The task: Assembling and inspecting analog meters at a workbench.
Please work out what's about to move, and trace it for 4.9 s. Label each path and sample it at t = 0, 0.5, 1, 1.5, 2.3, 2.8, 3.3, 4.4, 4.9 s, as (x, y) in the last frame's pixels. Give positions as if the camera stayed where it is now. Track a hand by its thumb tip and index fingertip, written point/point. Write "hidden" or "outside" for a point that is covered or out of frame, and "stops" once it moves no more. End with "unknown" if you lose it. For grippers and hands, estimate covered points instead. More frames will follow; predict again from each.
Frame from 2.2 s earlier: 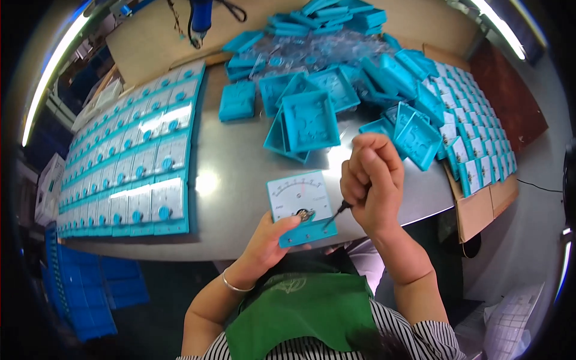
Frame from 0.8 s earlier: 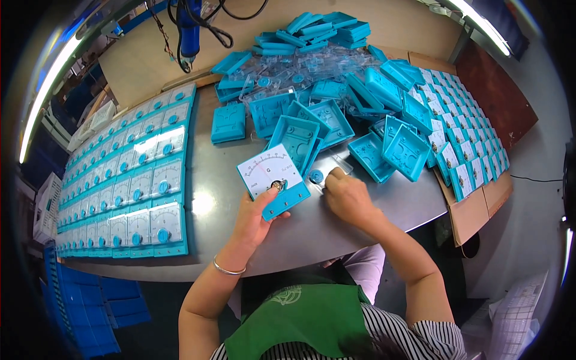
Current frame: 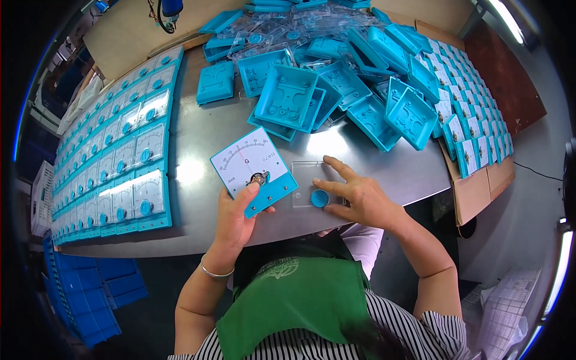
teal analog meter with white dial: (254, 172) (249, 173) (225, 197) (288, 215) (297, 220) (292, 223) (288, 226) (291, 234) (281, 238)
clear meter cover with teal knob: (317, 184) (314, 181) (316, 185) (290, 197) (295, 208) (292, 216) (290, 217) (294, 227) (284, 229)
left hand: (254, 185)/(255, 172) (247, 187)/(250, 174) (226, 211)/(229, 198) (249, 204)/(285, 202) (253, 211)/(293, 209) (285, 236)/(292, 218) (276, 246)/(290, 224) (285, 256)/(290, 231) (277, 258)/(282, 232)
right hand: (332, 212)/(321, 186) (323, 209)/(315, 182) (326, 213)/(323, 181) (306, 223)/(297, 189) (310, 235)/(299, 205) (303, 241)/(295, 211) (302, 245)/(293, 237) (324, 198)/(320, 189) (318, 220)/(309, 188)

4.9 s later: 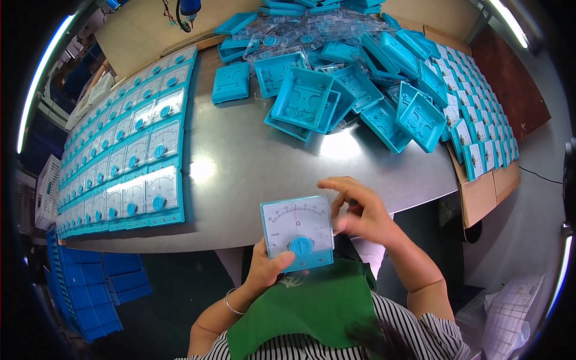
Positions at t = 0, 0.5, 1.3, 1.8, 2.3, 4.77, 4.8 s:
teal analog meter with white dial: (297, 235) (277, 209) (267, 184) stops
small screwdriver: hidden (359, 208) (355, 244) (360, 255) (351, 261) hidden hidden
clear meter cover with teal knob: (299, 227) (315, 211) (314, 237) (314, 240) (307, 236) hidden hidden
left hand: (292, 255)/(296, 230) (288, 236)/(285, 208) (280, 234)/(283, 218) (282, 236)/(285, 222) (303, 275)/(311, 249) (219, 236)/(215, 226) (218, 238)/(213, 228)
right hand: (335, 217)/(325, 187) (336, 244)/(334, 179) (335, 226)/(324, 200) (342, 221)/(324, 222) (323, 215)/(322, 228) (279, 244)/(271, 228) (283, 226)/(276, 213)

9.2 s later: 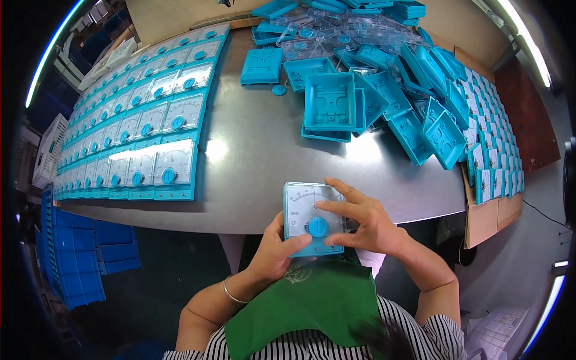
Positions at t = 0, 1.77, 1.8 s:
teal analog meter with white dial: (314, 220) (275, 214) (276, 215)
clear meter cover with teal knob: (315, 211) (255, 204) (257, 205)
left hand: (305, 232)/(306, 211) (266, 227)/(257, 166) (266, 226)/(258, 166)
right hand: (329, 241)/(324, 206) (351, 127)/(351, 119) (353, 126)/(353, 120)

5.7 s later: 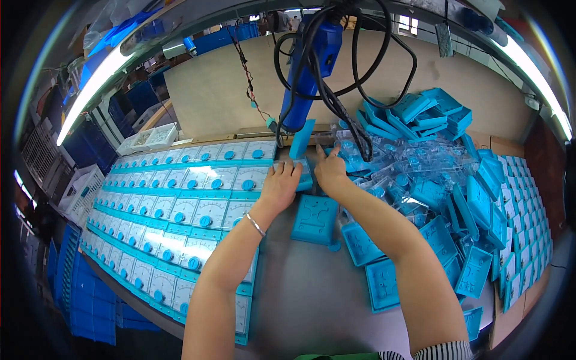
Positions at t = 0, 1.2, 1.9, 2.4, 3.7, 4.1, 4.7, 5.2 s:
teal analog meter with white dial: (295, 173) (290, 166) (286, 153) stops
small screwdriver: hidden hidden hidden hidden outside outside outside (409, 346)
clear meter cover with teal knob: (297, 166) (290, 160) (288, 150) stops
teal plastic back case: (302, 139) (291, 138) (412, 215) stops
teal analog meter with white dial: (511, 292) (511, 292) (511, 292) (516, 289) (378, 357) outside outside outside
left hand: (289, 191)/(299, 163) (300, 189)/(294, 159) (335, 215)/(334, 191) (387, 285)/(398, 256) outside/(378, 350) outside/(376, 353) outside/(378, 359) outside/(372, 356)
right hand: (326, 174)/(324, 165) (317, 126)/(317, 122) (454, 252)/(455, 237) (508, 302)/(515, 296) (450, 356)/(447, 345) outside (458, 324)/(447, 324) outside/(387, 336)

